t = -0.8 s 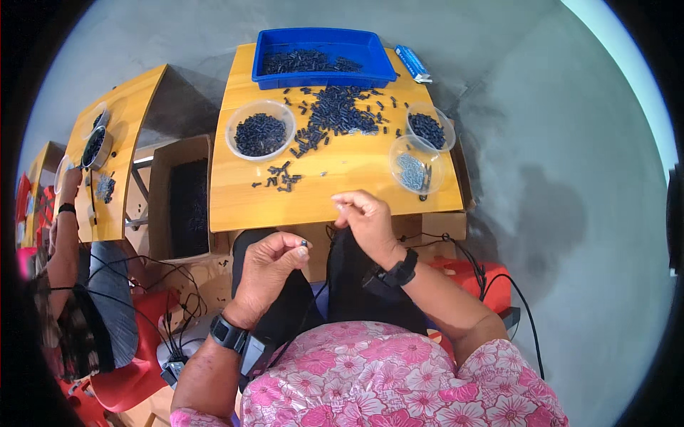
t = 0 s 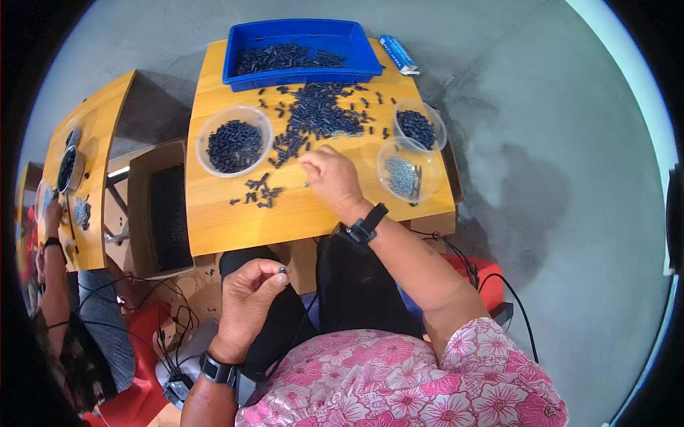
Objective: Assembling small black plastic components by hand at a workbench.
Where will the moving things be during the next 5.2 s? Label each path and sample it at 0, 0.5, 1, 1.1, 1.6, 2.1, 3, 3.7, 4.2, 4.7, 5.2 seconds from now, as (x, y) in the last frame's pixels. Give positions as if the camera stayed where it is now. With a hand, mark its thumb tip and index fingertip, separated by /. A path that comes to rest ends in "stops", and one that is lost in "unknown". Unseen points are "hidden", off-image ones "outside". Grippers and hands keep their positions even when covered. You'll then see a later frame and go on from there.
small black plastic cap with metal insert: (283, 270) (289, 266) (286, 262) (285, 265) (283, 264) (282, 265) (284, 265) (265, 249) (285, 259) (294, 265) (300, 267)
small black plastic tube: hidden hidden hidden hidden hidden hidden (308, 147) (291, 208) (298, 266) (307, 273) (317, 258)
left hand: (286, 278)/(287, 274) (289, 276)/(290, 270) (286, 273)/(287, 266) (286, 274)/(287, 267) (284, 273)/(285, 268) (285, 276)/(285, 269) (285, 275)/(284, 269) (268, 259)/(270, 255) (287, 267)/(288, 263) (296, 273)/(297, 269) (303, 277)/(303, 272)
right hand: (312, 162)/(308, 160) (330, 178)/(329, 176) (316, 185)/(315, 182) (319, 177)/(318, 173) (328, 145)/(324, 141) (315, 146)/(306, 142) (314, 149)/(310, 145) (302, 206)/(298, 199) (309, 270)/(307, 259) (312, 278)/(309, 270) (324, 258)/(319, 256)

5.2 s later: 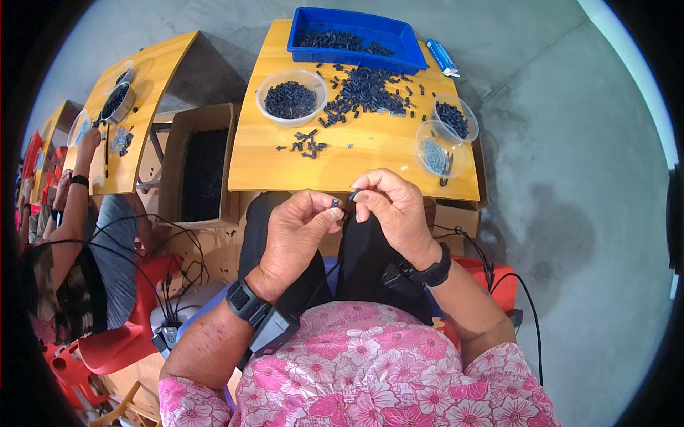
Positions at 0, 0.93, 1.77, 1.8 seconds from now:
small black plastic cap with metal insert: (336, 202) (344, 211) (347, 219) (347, 219)
small black plastic tube: (354, 194) (348, 202) (349, 212) (349, 212)
left hand: (336, 212)/(337, 207) (343, 221)/(342, 218) (348, 226)/(351, 223) (348, 226)/(351, 223)
right hand: (360, 195)/(356, 192) (356, 202)/(351, 199) (358, 209)/(352, 207) (357, 209)/(352, 208)

